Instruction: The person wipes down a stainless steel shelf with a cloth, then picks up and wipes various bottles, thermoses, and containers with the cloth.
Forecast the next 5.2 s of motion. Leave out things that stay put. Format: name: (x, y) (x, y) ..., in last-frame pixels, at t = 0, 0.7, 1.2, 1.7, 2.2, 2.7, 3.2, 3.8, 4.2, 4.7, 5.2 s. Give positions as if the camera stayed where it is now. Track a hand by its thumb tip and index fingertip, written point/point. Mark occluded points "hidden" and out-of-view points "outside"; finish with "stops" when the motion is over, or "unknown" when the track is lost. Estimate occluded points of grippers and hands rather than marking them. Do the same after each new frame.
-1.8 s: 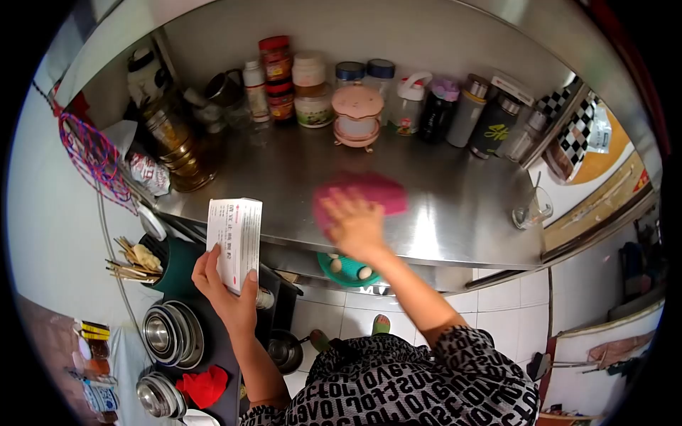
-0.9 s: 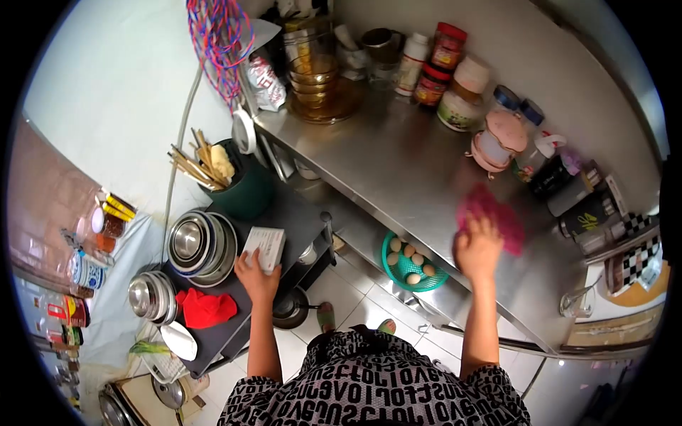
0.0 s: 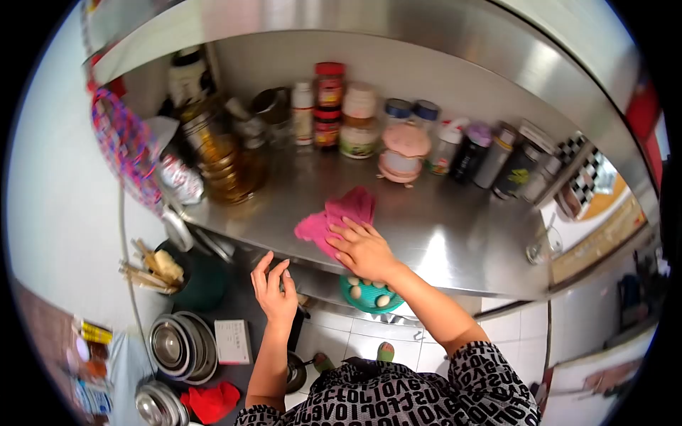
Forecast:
pink cloth: (337, 222) (482, 234) (536, 249) (512, 227) (531, 241) (532, 239) (534, 241) (535, 240) (530, 248) (530, 248) (529, 240)
clear glass mug with spoon: (542, 247) (546, 238) (535, 220) (477, 191) (429, 189) (424, 192) stops
blue and white medicine box with blister pack: (536, 135) (536, 135) (536, 135) (536, 135) hidden hidden hidden (525, 199) (488, 228) (374, 212) (362, 218)
left hand: (285, 274)/(286, 263) (546, 263)/(557, 215) (549, 230)/(544, 186) (494, 206)/(481, 160) (448, 199)/(426, 153) (493, 185)/(493, 153) (544, 149)/(556, 136) (537, 201)/(532, 183) (503, 227)/(493, 211) (382, 228)/(395, 206) (395, 248)/(414, 216)
right hand: (338, 256)/(331, 238) (463, 268)/(468, 246) (526, 261)/(528, 249) (491, 250)/(491, 235) (520, 256)/(521, 247) (520, 255)/(524, 245) (523, 255)/(525, 247) (524, 254)/(529, 246) (505, 242)/(512, 236) (498, 248)/(499, 244) (515, 253)/(527, 244)

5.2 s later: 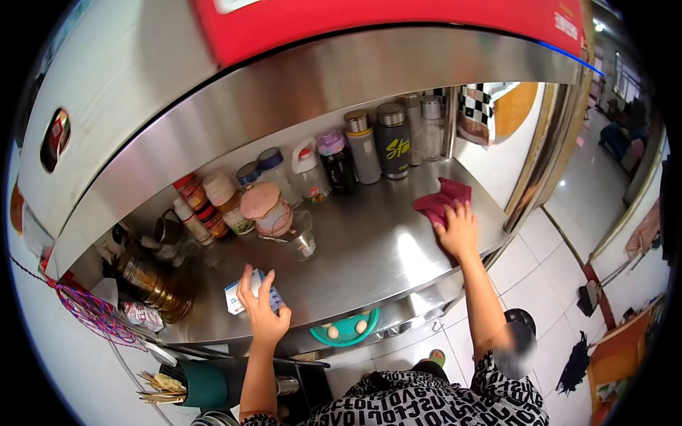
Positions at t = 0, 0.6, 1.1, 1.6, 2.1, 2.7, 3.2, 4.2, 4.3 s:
pink cloth: (444, 202) (449, 207) (449, 205) (444, 233) (428, 229) (425, 222) (424, 220) (431, 247) (437, 233)
black thermos with yellow lettering: (393, 141) (399, 143) (400, 151) (387, 234) (374, 241) (379, 241) stops
left hand: (277, 305)/(271, 274) (405, 118)/(392, 93) (420, 149)/(399, 122) (426, 234)/(380, 198) (412, 235)/(359, 209) (410, 231)/(358, 205) (407, 236)/(362, 210) (386, 253)/(366, 219) (391, 249)/(367, 217)
right hand: (436, 225)/(447, 206) (442, 231)/(447, 225) (448, 218)/(454, 219) (435, 250)/(433, 222) (419, 241)/(412, 228) (424, 230)/(410, 225) (417, 226)/(402, 229) (429, 252)/(422, 236) (427, 253)/(418, 238)

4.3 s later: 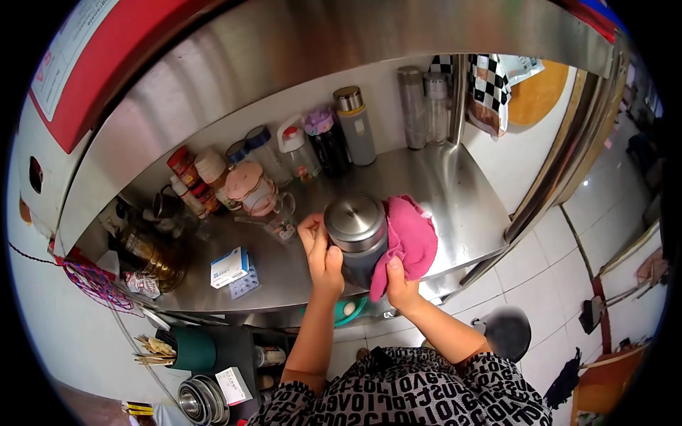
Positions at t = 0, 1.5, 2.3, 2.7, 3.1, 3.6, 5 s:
pink cloth: (407, 241) (387, 235) (387, 235) (387, 235) (387, 235) (387, 235) (371, 254)
black thermos with yellow lettering: (357, 236) (248, 274) (250, 267) (253, 268) (254, 267) (252, 268) (246, 269)
tall clear bottle with flat steel cap: (412, 108) (412, 108) (296, 179) (289, 177) stops
clear bottle with wide silver lid: (437, 109) (437, 109) (437, 109) (437, 120) (397, 131) (328, 172) (321, 152)
left hand: (340, 256)/(329, 213) (244, 282)/(210, 266) (239, 272)/(212, 260) (241, 272)/(212, 261) (242, 272)/(214, 257) (242, 271)/(215, 258) (278, 283)/(220, 262)
right hand: (390, 261)/(386, 241) (395, 76)/(401, 57) (279, 162)/(281, 124) (423, 82)/(423, 60) (380, 129)/(374, 101) (315, 156)/(309, 130) (369, 271)/(372, 244)

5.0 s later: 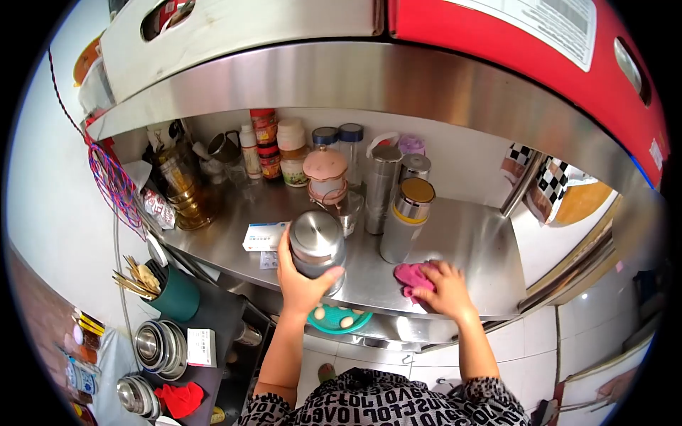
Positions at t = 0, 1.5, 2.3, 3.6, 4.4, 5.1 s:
pink cloth: (418, 279) (457, 270) (454, 280) (504, 242) (495, 275) (497, 289)
black thermos with yellow lettering: (318, 247) (417, 265) (422, 253) (366, 262) (385, 278) (500, 207)
left hand: (344, 273)/(291, 229) (429, 294)/(405, 236) (439, 275)/(412, 210) (391, 270)/(345, 218) (417, 302)/(371, 241) (520, 202)/(507, 169)
right hand: (412, 293)/(421, 272) (441, 267)/(449, 238) (456, 275)/(452, 261) (479, 228)/(499, 224) (482, 284)/(485, 270) (474, 297)/(480, 282)

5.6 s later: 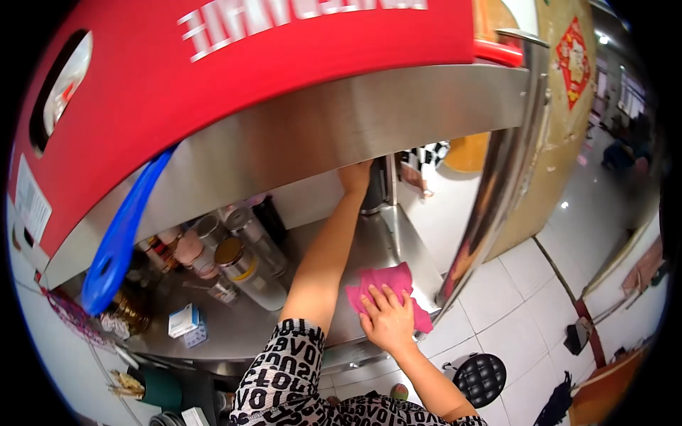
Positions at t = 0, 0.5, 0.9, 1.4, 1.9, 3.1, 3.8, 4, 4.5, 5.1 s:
pink cloth: (388, 294) (383, 296) (376, 297) (273, 334) (266, 320) (222, 340) (297, 340) (280, 322) (288, 336) (292, 353)
black thermos with yellow lettering: (372, 189) (349, 183) stops
grey thermos with yellow lid: (249, 274) (249, 274) (241, 270) (273, 327) (280, 335) (244, 356) (259, 316) (247, 314) (242, 323) (230, 331)
left hand: (379, 150)/(345, 135) (319, 271)/(282, 257) (261, 270)/(214, 261) (293, 340)/(248, 308) (293, 345)/(247, 320) (248, 346)/(248, 301) (252, 340)/(240, 291) (240, 332)/(226, 290) (225, 332)/(235, 297) (199, 336)/(216, 304)
right hand: (363, 315)/(364, 298) (368, 315)/(373, 299) (373, 315)/(375, 307) (282, 363)/(277, 335) (266, 292)/(261, 303) (227, 355)/(214, 325) (302, 318)/(292, 305) (269, 327)/(271, 297) (279, 335)/(280, 307) (285, 338)/(285, 337)

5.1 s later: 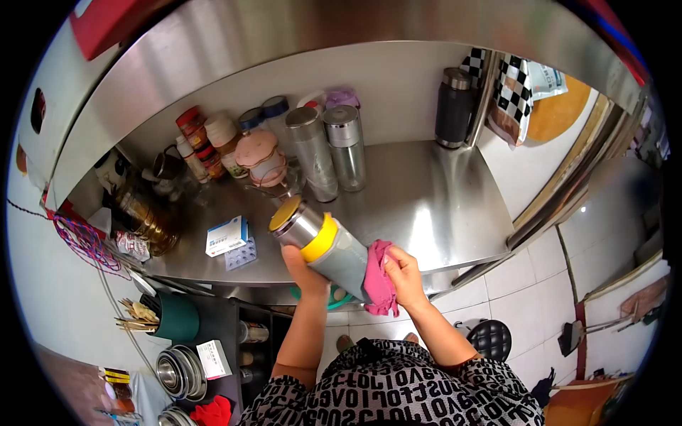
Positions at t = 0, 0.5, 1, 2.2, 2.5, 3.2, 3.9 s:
pink cloth: (380, 277) (426, 260) (389, 270) (370, 218) (414, 158) (434, 238) (436, 233)
grey thermos with yellow lid: (325, 245) (368, 272) (377, 289) (279, 271) (277, 296) (418, 113) (432, 131)
left hand: (286, 250)/(304, 211) (385, 289)/(354, 243) (382, 288)/(363, 250) (304, 286)/(227, 253) (317, 322)/(236, 277) (435, 118)/(391, 90) (435, 93)/(421, 76)
right hand: (377, 259)/(373, 259) (444, 255)/(421, 226) (390, 228)/(378, 230) (372, 229)/(373, 208) (402, 159)/(410, 143) (426, 256)/(426, 230) (428, 248)/(431, 223)

